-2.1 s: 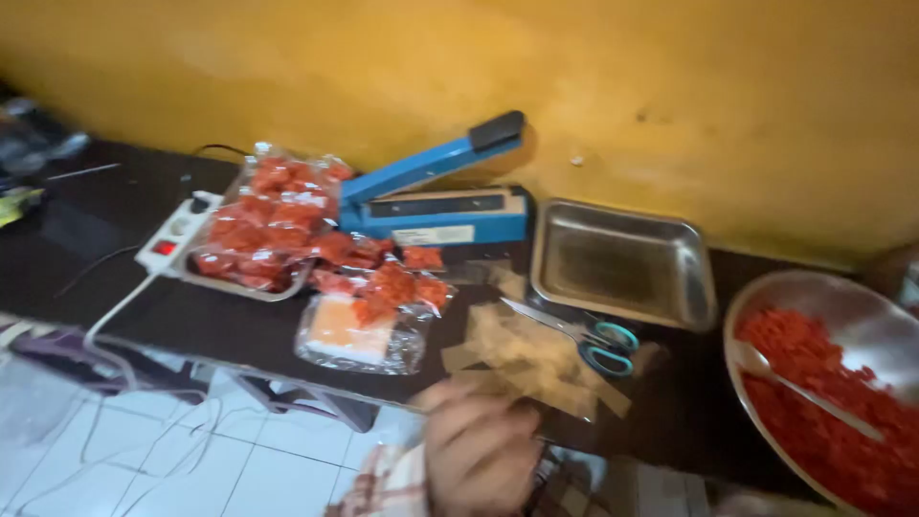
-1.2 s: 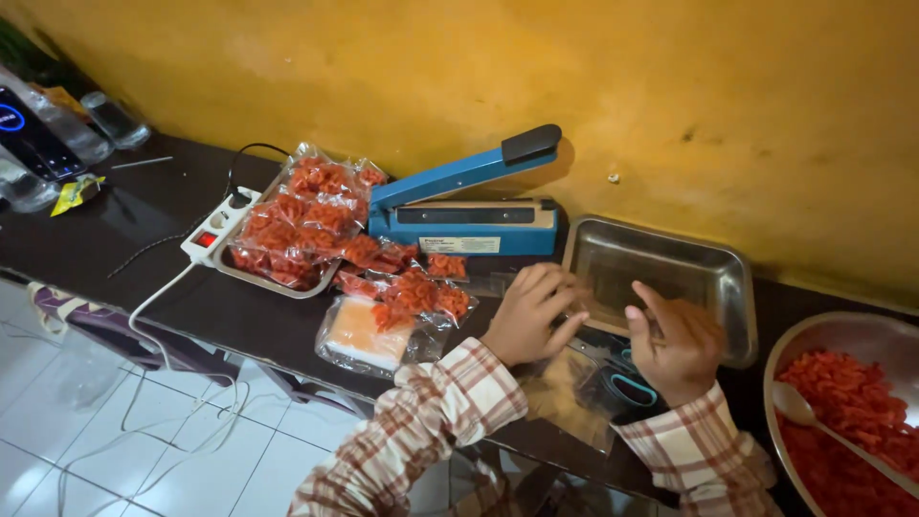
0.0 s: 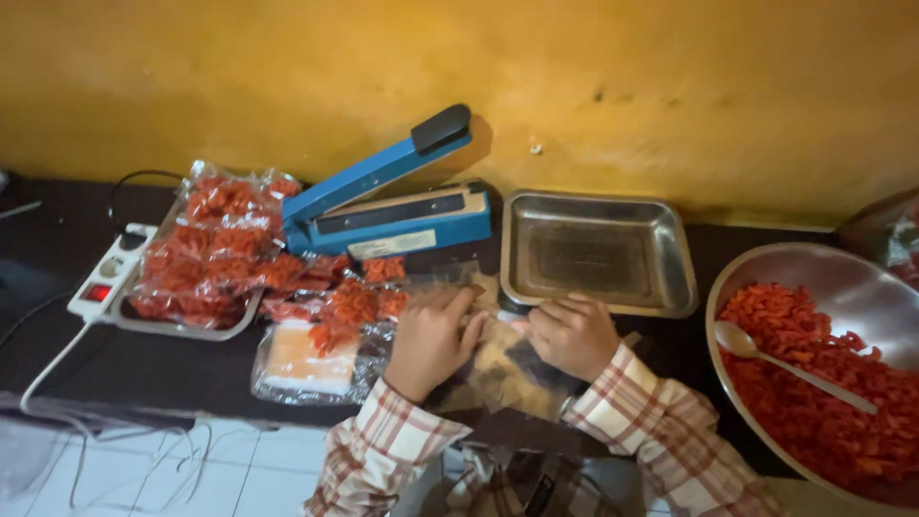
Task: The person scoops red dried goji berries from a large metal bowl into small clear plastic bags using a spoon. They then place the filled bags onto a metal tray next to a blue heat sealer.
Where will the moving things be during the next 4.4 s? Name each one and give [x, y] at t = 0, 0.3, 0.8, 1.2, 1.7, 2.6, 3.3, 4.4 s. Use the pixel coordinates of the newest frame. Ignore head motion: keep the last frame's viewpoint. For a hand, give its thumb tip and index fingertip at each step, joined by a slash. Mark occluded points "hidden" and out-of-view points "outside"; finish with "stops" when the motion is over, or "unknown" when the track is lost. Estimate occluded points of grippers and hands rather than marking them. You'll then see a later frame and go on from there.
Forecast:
small clear plastic bag: hidden hidden hidden hidden hidden hidden [379, 334] [415, 303]
left hand: [484, 317]/[477, 300] [428, 351]/[418, 338] [516, 374]/[514, 354] [304, 384]/[282, 374] [323, 367]/[297, 336] [390, 374]/[362, 337] [379, 354]/[361, 330] [386, 332]/[352, 303]
right hand: [515, 326]/[539, 329] [498, 363]/[476, 327] [527, 382]/[528, 367] [374, 359]/[349, 354] [373, 374]/[350, 354] [388, 353]/[393, 346] [398, 333]/[393, 329] [461, 289]/[460, 295]

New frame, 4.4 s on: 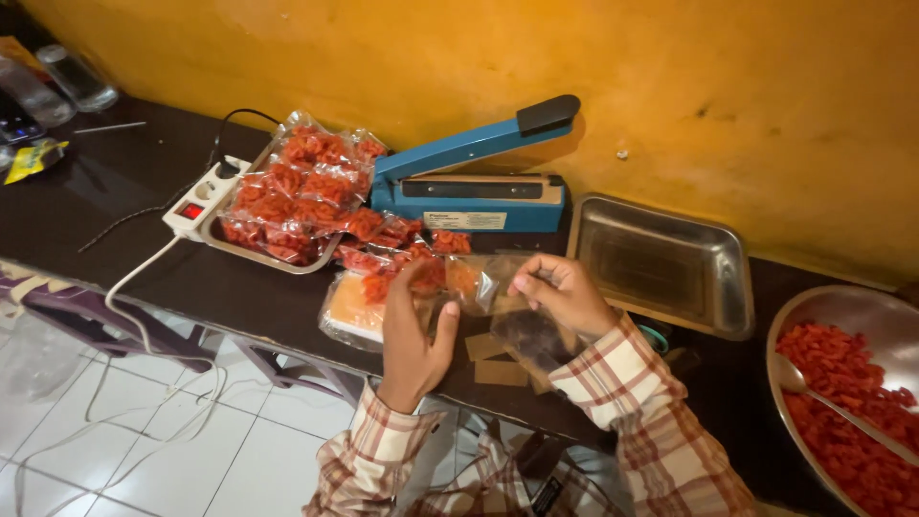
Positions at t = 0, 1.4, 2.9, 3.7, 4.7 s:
metal spoon: [847, 415] [847, 415] [854, 408] outside outside
small clear plastic bag: [481, 281] [869, 361] [894, 340] [893, 349] [898, 362]
left hand: [455, 301]/[430, 267] [866, 357]/[881, 350] [869, 341]/[875, 325] [872, 349]/[884, 339] [877, 360]/[882, 350]
right hand: [521, 279]/[518, 284] [908, 402]/[869, 394] [887, 413]/[875, 409] outside outside

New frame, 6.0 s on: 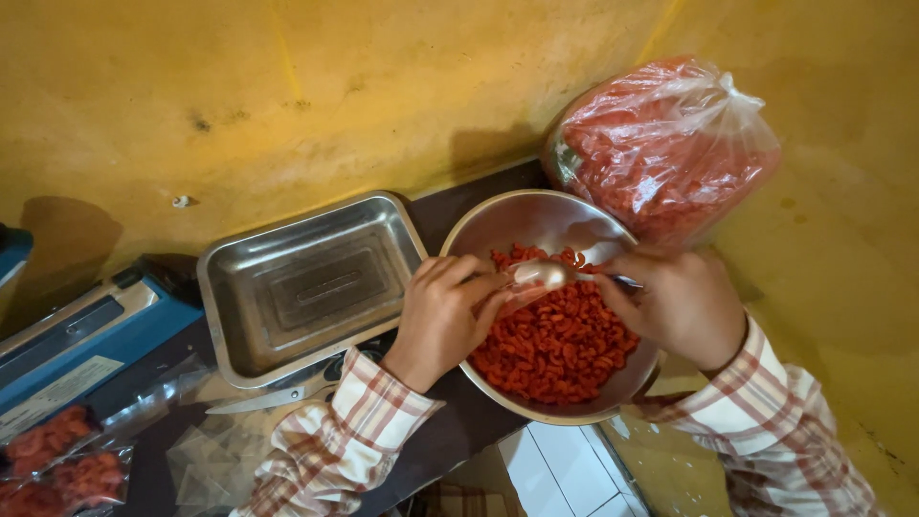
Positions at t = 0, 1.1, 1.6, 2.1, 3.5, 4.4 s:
metal spoon: [582, 277] [546, 314] [568, 306] [612, 292] [589, 291] [588, 293]
left hand: [506, 297]/[505, 281] [492, 283]/[492, 270] [493, 289]/[494, 275] [495, 293]/[499, 281] [509, 310]/[510, 299] [513, 311]/[515, 296]
right hand: [605, 283]/[609, 276] [561, 309]/[563, 308] [585, 305]/[587, 300] [636, 287]/[639, 286] [615, 290]/[623, 289] [610, 294]/[615, 287]

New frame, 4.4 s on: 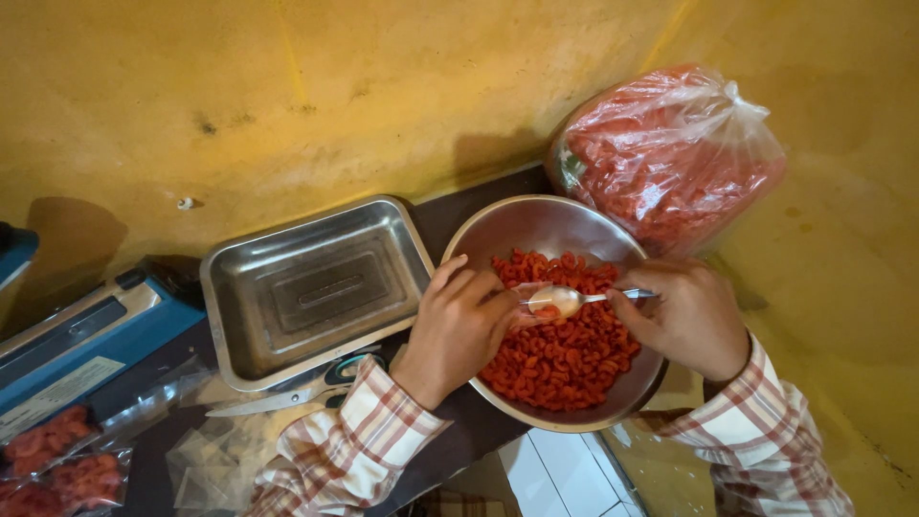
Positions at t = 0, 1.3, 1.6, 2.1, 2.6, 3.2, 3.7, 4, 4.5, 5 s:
metal spoon: [592, 297] [580, 293] [580, 294] [573, 284] [560, 323] [561, 331] [569, 324] [611, 295] [590, 282] [587, 302]
small clear plastic bag: [530, 304] [529, 301] [528, 301] [526, 298] [522, 278] [524, 279] [527, 279] [528, 289] [532, 289] [526, 277]
left hand: [517, 315]/[520, 300] [516, 313]/[514, 300] [515, 313]/[513, 301] [512, 310]/[512, 297] [499, 293]/[501, 282] [503, 293]/[503, 283] [504, 295]/[506, 283] [507, 300]/[507, 288] [512, 307]/[513, 292] [506, 299]/[508, 288]
right hand: [614, 298]/[619, 292] [604, 298]/[613, 292] [603, 298]/[613, 292] [595, 301]/[610, 297] [574, 320]/[593, 321] [569, 329]/[578, 324] [587, 322]/[595, 315] [633, 296]/[640, 291] [615, 286]/[628, 285] [604, 302]/[619, 299]

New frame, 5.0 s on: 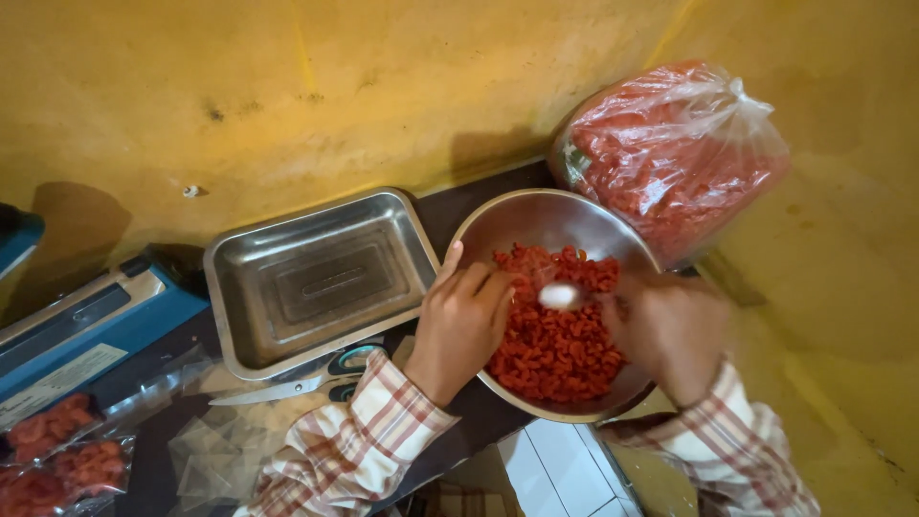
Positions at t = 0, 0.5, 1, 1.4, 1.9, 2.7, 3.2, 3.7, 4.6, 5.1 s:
metal spoon: [590, 297] [554, 311] [575, 308] [621, 295] [626, 287] [602, 294] [580, 284] [565, 312] [574, 302] [559, 316]
small clear plastic bag: [530, 271] [533, 277] [535, 278] [534, 288] [533, 292] [541, 303] [538, 295] [522, 275] [526, 276] [529, 279]
left hand: [510, 293]/[512, 282] [510, 294]/[510, 283] [510, 293]/[511, 283] [510, 297]/[513, 286] [506, 303]/[512, 291] [513, 312]/[526, 296] [516, 311]/[521, 296] [499, 283]/[501, 277] [499, 292]/[505, 279] [502, 294]/[508, 281]
right hand: [607, 297]/[622, 294] [565, 309]/[573, 304] [597, 305]/[604, 300] [651, 294]/[656, 288] [654, 286]/[659, 280] [627, 291]/[635, 286] [607, 299]/[621, 299] [582, 309]/[596, 309] [596, 300]/[604, 293] [577, 314]/[586, 310]

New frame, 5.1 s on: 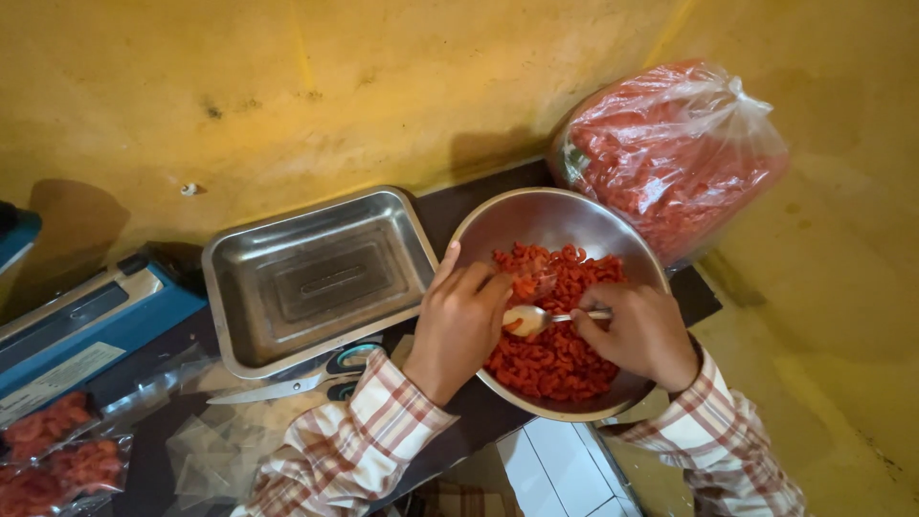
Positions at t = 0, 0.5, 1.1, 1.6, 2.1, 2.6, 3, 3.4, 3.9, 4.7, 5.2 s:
metal spoon: [559, 317] [554, 321] [615, 304] [605, 284] [546, 329] stops
small clear plastic bag: [530, 280] [530, 284] [533, 291] [537, 297] [481, 297] [282, 377] [240, 322] [267, 322] [259, 329] [245, 325] [244, 335]
left hand: [502, 295]/[509, 282] [504, 298]/[507, 286] [506, 300]/[512, 287] [516, 306]/[518, 294] [459, 285]/[470, 275] [257, 363]/[282, 356] [195, 308]/[228, 295] [237, 337]/[223, 292] [216, 347]/[184, 296] [245, 351]/[231, 329] [255, 342]/[247, 326]
right hand: [577, 315]/[586, 311] [576, 319]/[584, 311] [641, 304]/[645, 301] [627, 305]/[651, 321] [568, 410]/[576, 406] [334, 419]/[339, 348] [261, 302]/[264, 301] [305, 293]/[307, 293] [291, 305]/[291, 304] [274, 331]/[269, 315] [272, 326]/[268, 322]

